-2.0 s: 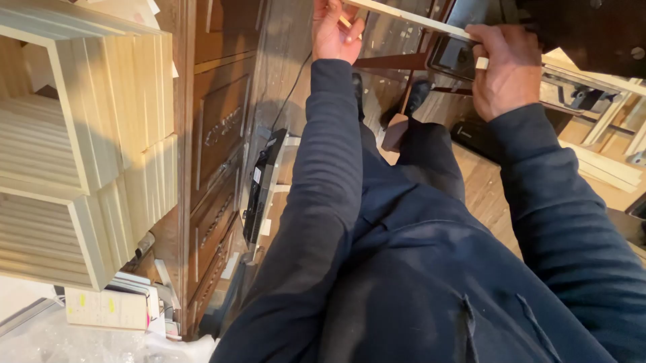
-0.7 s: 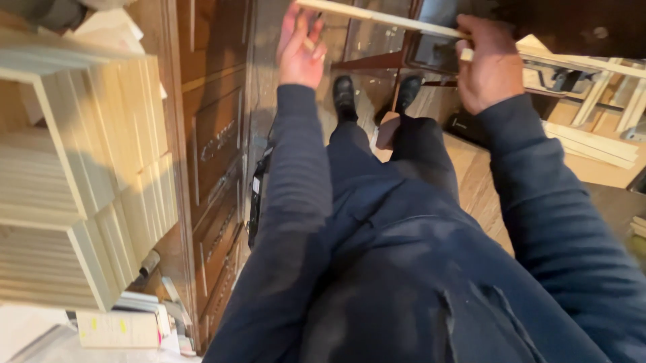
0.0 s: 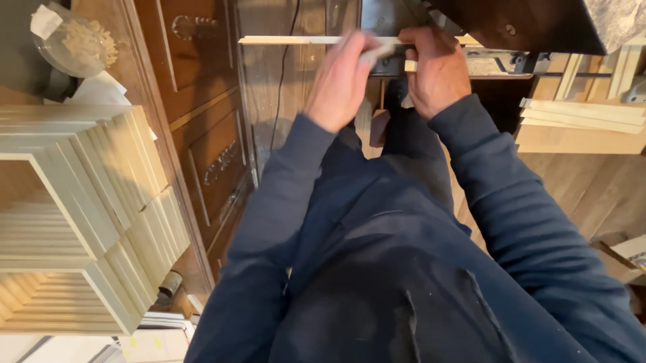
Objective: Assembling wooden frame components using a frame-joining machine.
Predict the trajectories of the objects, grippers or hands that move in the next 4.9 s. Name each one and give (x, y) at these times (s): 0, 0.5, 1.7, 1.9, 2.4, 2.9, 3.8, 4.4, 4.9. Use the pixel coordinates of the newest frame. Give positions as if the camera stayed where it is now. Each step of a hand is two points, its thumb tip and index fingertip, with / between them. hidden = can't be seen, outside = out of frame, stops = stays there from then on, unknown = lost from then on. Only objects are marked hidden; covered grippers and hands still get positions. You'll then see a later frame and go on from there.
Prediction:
long thin wooden strip: (338, 40) (387, 42) (316, 37) stops
short mitred wooden piece: (378, 52) (402, 27) (414, 35) stops
short pale wooden piece: (411, 67) (410, 70) (587, 72) (592, 71) hidden hidden (565, 66) (571, 61) (563, 63)
left hand: (367, 58)/(373, 43) (381, 20)/(392, 7) (394, 34)/(399, 30) (393, 36)/(399, 30) (395, 36)/(399, 31) (393, 37)/(394, 32) (394, 38)/(401, 33) (394, 38)/(400, 33) (394, 35)/(403, 28)
right hand: (416, 66)/(406, 38) (416, 64)/(409, 39) (570, 56)/(558, 40) (547, 58)/(549, 49) (578, 55)/(563, 43) (572, 54)/(554, 47) (547, 52)/(537, 44) (538, 51)/(530, 45) (542, 55)/(532, 56)

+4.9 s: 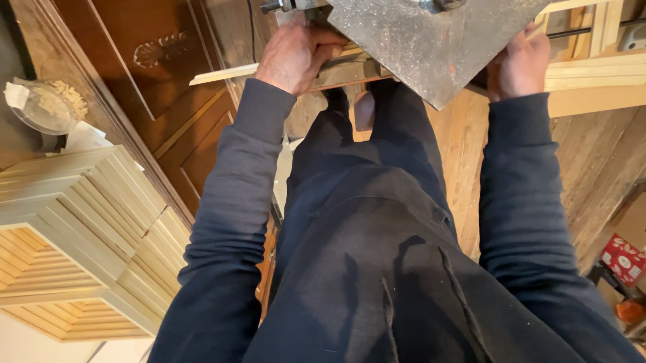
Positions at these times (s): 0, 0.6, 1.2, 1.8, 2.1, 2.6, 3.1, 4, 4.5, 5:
short mitred wooden piece: (349, 47) (342, 51) (339, 50) (341, 49) (345, 46) (343, 49) (341, 50) (354, 35) (351, 37) (356, 36)
right hand: (512, 19)/(502, 22) (493, 30)/(486, 22) (461, 32)/(459, 23) (453, 38)/(457, 26) (467, 44)/(461, 35) (439, 56)/(445, 32) (444, 58)/(446, 37) (431, 45)/(433, 25) (438, 43)/(437, 29) (438, 45)/(442, 40)

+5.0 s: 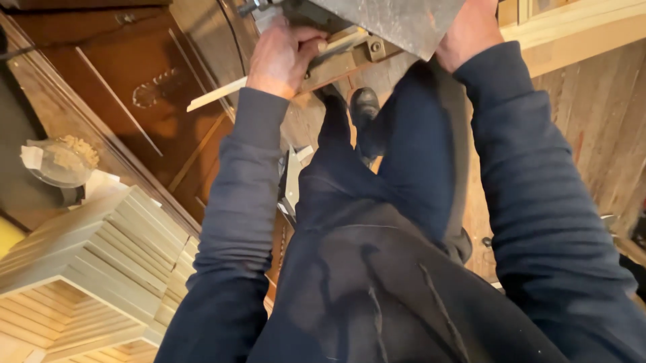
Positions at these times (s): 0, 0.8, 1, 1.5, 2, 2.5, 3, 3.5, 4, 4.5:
short mitred wooden piece: (341, 36) (331, 43) (328, 44) (332, 41) (330, 42) (333, 40) (336, 45) (331, 46) (334, 44) (340, 39)
right hand: (426, 26)/(429, 20) (441, 18)/(428, 3) (442, 14)/(431, 3) (438, 13)/(432, 7) (437, 15)/(432, 5) (439, 16)/(436, 6) (433, 16)/outside (433, 12)/outside (435, 15)/outside (433, 19)/(426, 5)

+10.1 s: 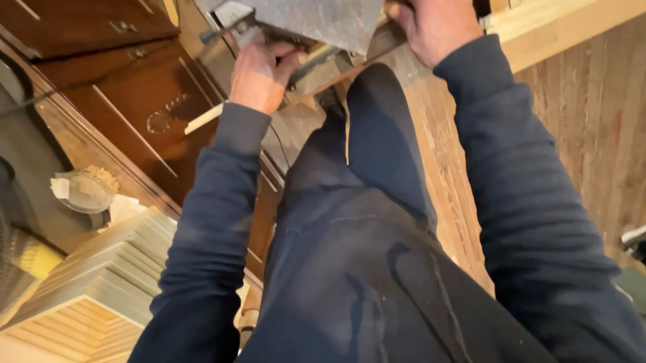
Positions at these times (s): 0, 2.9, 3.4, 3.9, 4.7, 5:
left hand: (300, 53)/(296, 46) (300, 59)/(295, 52) (302, 60)/(294, 56) (296, 55)/(290, 49) (290, 64)/(290, 59) (290, 65)/(286, 54)

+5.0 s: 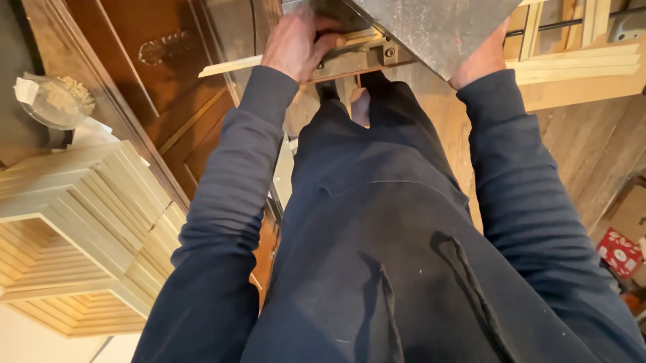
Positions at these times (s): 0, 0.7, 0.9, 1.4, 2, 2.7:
right hand: (440, 37)/(442, 15) (471, 29)/(474, 15) (461, 26)/(466, 8) (372, 54)/(389, 75) (378, 47)/(382, 63) (378, 45)/(380, 58)

